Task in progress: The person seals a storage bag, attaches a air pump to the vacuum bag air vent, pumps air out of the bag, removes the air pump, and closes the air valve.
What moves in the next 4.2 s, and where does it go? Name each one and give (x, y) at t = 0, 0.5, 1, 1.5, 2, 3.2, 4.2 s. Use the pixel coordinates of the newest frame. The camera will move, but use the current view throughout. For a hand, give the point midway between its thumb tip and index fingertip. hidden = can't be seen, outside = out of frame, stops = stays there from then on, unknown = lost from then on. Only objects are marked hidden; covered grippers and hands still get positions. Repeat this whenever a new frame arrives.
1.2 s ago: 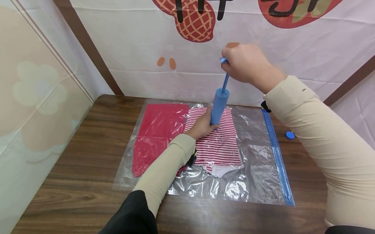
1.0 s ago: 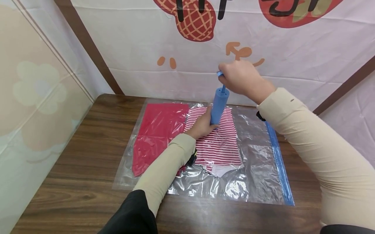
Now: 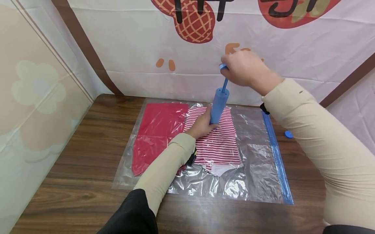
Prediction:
right hand: (218, 71) (229, 35) (229, 33) (215, 76) (212, 89) (217, 63) (226, 36)

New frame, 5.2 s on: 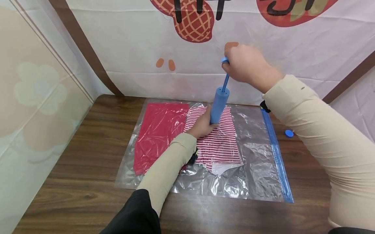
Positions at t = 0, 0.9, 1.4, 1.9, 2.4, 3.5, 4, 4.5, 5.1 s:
right hand: (221, 64) (209, 87) (214, 92) (211, 97) (211, 97) (214, 96) (214, 96) (215, 97) (211, 98)

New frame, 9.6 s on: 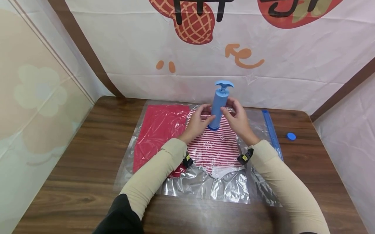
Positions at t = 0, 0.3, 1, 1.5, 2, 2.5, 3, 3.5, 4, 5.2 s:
light blue hand air pump: (219, 105) (220, 105) (218, 105) (220, 105) (220, 105) (220, 104) (221, 103) (206, 98) (193, 104) (117, 118)
left hand: (206, 111) (209, 111) (208, 112) (206, 112) (209, 112) (210, 111) (209, 111) (195, 106) (181, 111) (108, 122)
right hand: (215, 103) (214, 102) (214, 100) (215, 103) (214, 102) (216, 99) (219, 98) (224, 123) (225, 146) unknown

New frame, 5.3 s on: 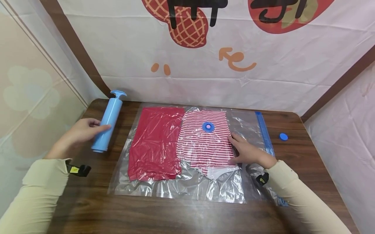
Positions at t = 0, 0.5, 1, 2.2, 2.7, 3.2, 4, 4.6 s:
light blue hand air pump: (109, 122) (107, 129) stops
left hand: (99, 126) (95, 132) (97, 134) (96, 125) (116, 116) (153, 130) (163, 149) (163, 149)

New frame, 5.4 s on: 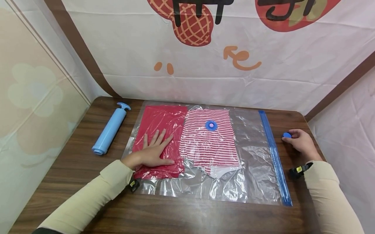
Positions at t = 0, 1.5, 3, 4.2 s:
small round blue valve cap: (287, 135) (261, 120) (212, 124) (211, 124)
right hand: (279, 135) (251, 120) (203, 125) (203, 124)

